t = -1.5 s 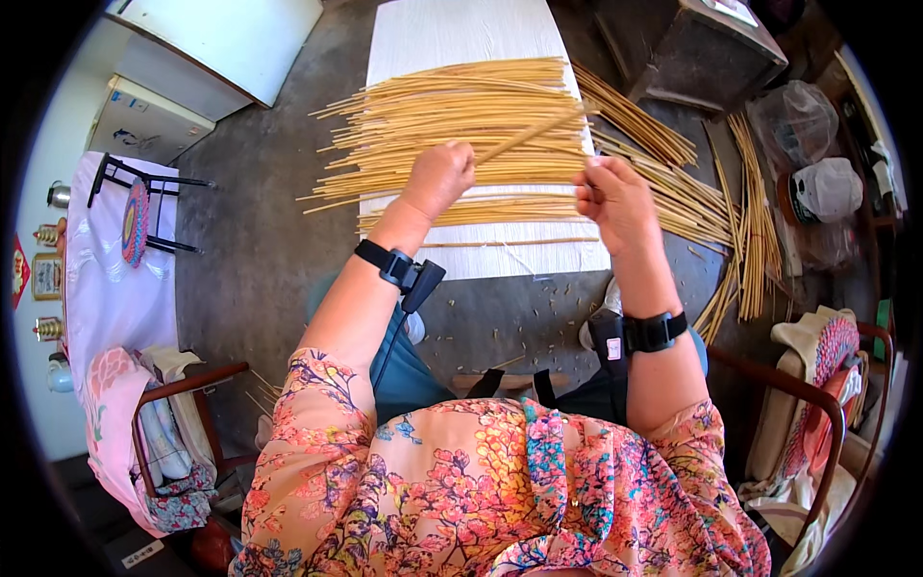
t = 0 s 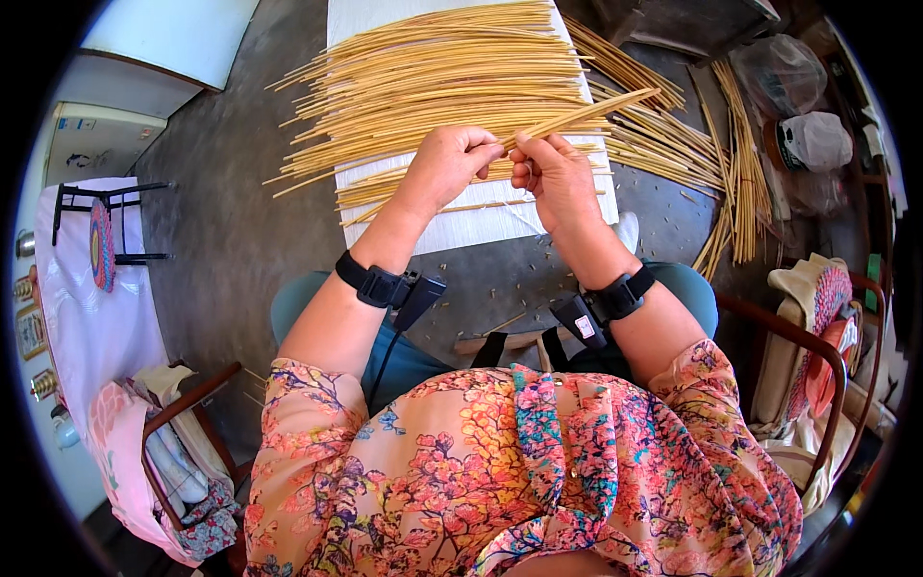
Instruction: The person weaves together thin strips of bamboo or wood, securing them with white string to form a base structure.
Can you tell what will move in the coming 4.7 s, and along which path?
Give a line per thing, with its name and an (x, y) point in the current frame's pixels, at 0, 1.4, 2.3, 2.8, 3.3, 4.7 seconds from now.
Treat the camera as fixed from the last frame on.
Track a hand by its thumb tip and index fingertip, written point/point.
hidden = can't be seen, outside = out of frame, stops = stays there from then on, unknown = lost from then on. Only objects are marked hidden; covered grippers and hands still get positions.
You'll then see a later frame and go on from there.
thin bamboo strip: (508, 143) (475, 127) (468, 129) (470, 129) (471, 128) (481, 137)
pale thin bamboo strip: (508, 140) (472, 124) (465, 125) (467, 125) (468, 124) (477, 132)
white string with needle: (522, 195) (504, 192) (489, 153) stops
left hand: (499, 147)/(497, 158) (471, 129)/(471, 136) (464, 127)/(468, 132) (464, 128)/(468, 134) (472, 129)/(472, 133) (474, 136)/(477, 143)
right hand: (524, 134)/(523, 145) (502, 154)/(500, 159) (502, 152)/(498, 161) (504, 153)/(498, 162) (505, 157)/(494, 161) (504, 162)/(493, 162)

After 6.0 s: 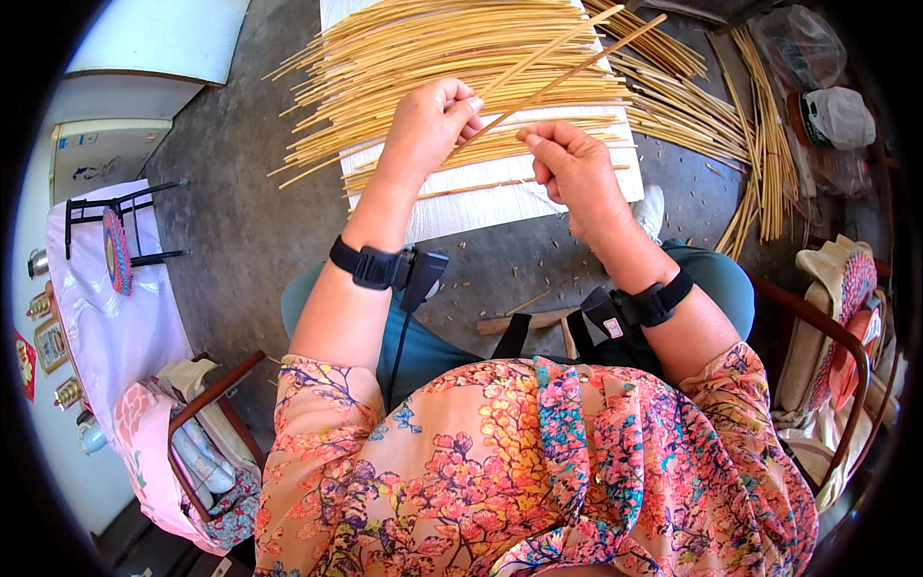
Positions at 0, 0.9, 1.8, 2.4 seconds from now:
thin bamboo strip: (493, 124) (527, 104) (523, 123) (522, 126)
white string with needle: (518, 138) (540, 127) (525, 132) (522, 127)
left hand: (480, 102)/(479, 109) (515, 107)/(505, 102) (511, 127)/(503, 131) (515, 131)/(509, 127)
right hand: (529, 138)/(523, 141) (550, 129)/(545, 132) (531, 133)/(526, 139) (547, 109)/(552, 98)

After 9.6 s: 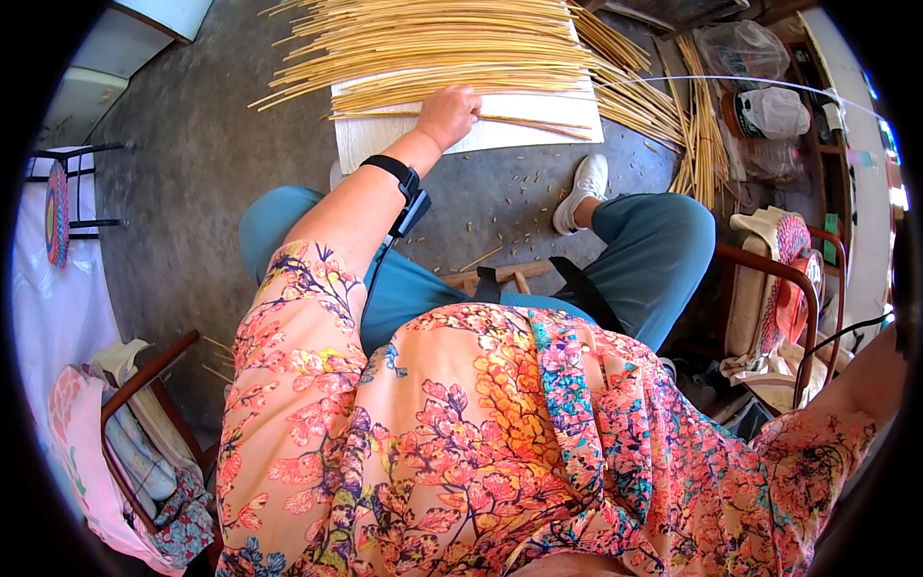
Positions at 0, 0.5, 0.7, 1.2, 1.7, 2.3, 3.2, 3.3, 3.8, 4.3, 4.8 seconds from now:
thin bamboo strip: (476, 117) (475, 115) (483, 138) (479, 172) (495, 163) (507, 79) (539, 86) (540, 88) (540, 96) (536, 93) (533, 88)
thin bamboo strip: (464, 115) (469, 112) (483, 136) (481, 169) (496, 160) (507, 76) (539, 83) (540, 85) (540, 93) (534, 91) (532, 87)
white string with needle: hidden (702, 81) (698, 115) (696, 153) (724, 104) (483, 1) (510, 127) (510, 130) (509, 141) (501, 134) (503, 133)
left hand: (475, 115)/(472, 115) (469, 110)/(470, 108) (478, 137)/(480, 132) (483, 175)/(488, 177) (503, 166)/(501, 162) (504, 80)/(500, 87) (532, 83)/(525, 87) (532, 87)/(524, 89) (534, 91)/(531, 89) (525, 84)/(521, 82) (521, 84)/(519, 84)

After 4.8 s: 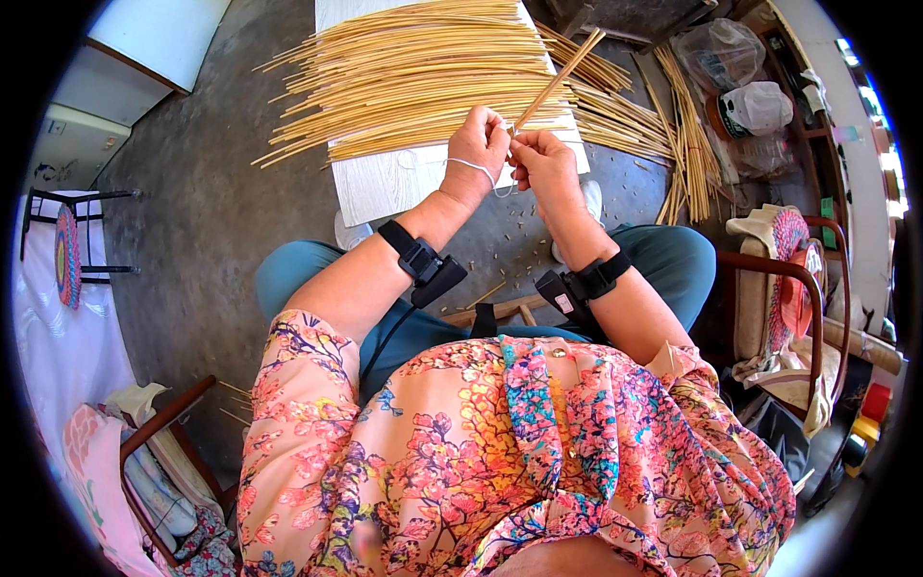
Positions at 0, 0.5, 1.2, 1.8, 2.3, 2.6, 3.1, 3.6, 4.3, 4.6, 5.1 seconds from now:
thin bamboo strip: (513, 130) (526, 134) (510, 128) (514, 136) (505, 142) (503, 142) (522, 142) (542, 135) (516, 138) (509, 136) (494, 133)
thin bamboo strip: (512, 128) (526, 133) (509, 125) (513, 133) (504, 140) (502, 141) (521, 140) (541, 133) (515, 136) (506, 133) (492, 130)
white string with needle: (490, 176) (486, 187) (481, 183) (484, 189) (479, 187) (477, 177) (494, 182) (482, 134) (482, 163) (479, 159) (474, 150)
left hand: (502, 127)/(500, 127) (520, 143)/(517, 141) (501, 125)/(501, 125) (503, 126)/(499, 124) (496, 120)/(497, 121) (501, 125)/(500, 131) (515, 140)/(513, 146) (475, 122)/(470, 111) (515, 142)/(524, 145) (507, 140)/(504, 143) (488, 132)/(486, 136)
right hand: (513, 142)/(511, 143) (527, 140)/(532, 136) (528, 160)/(517, 155) (514, 154)/(508, 156) (505, 159)/(502, 168) (537, 141)/(535, 143) (526, 137)/(528, 139) (543, 119)/(544, 119) (527, 120)/(531, 114) (528, 123)/(531, 119) (522, 136)/(519, 141)

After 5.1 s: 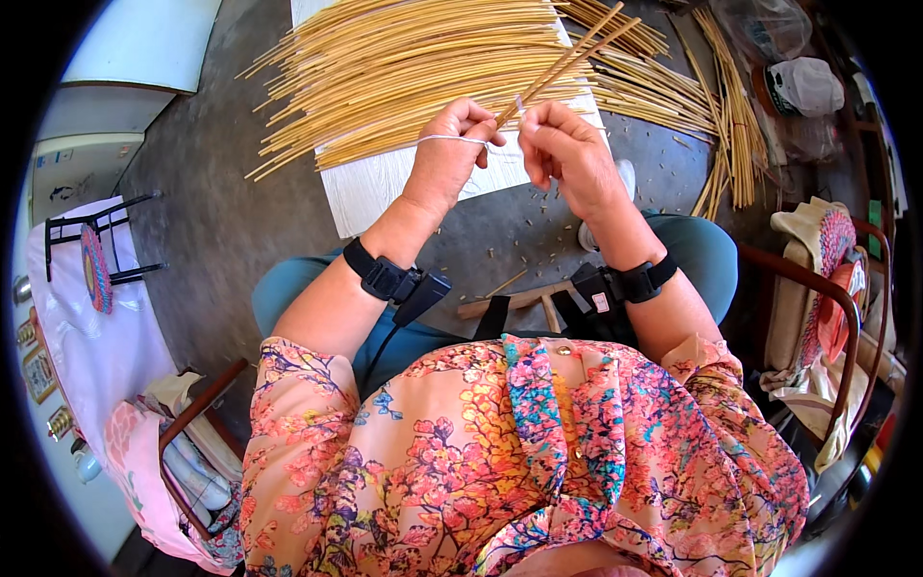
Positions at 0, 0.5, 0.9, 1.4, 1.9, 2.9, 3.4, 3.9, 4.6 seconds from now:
thin bamboo strip: (502, 120) (494, 121) (494, 127) (507, 130) (516, 122) (465, 134) (479, 155) (480, 169) (483, 174)
thin bamboo strip: (499, 117) (492, 118) (492, 124) (507, 128) (516, 119) (465, 130) (479, 152) (480, 166) (481, 168)
white string with needle: (479, 141) (475, 152) (476, 162) (472, 172) (483, 155) (488, 130) (576, 125) (576, 155) (479, 164)
left hand: (495, 120)/(494, 123) (489, 122)/(486, 125) (487, 128)/(482, 128) (500, 134)/(505, 127) (510, 121)/(510, 121) (482, 128)/(480, 132) (485, 155)/(483, 150) (479, 168)/(481, 164) (516, 184)/(528, 177)
right hand: (529, 125)/(526, 131) (510, 141)/(509, 148) (508, 143)/(509, 151) (520, 131)/(528, 134) (521, 136)/(534, 127) (678, 84)/(666, 83) (813, 142)/(804, 137) (753, 102)/(740, 92) (483, 166)/(491, 158)

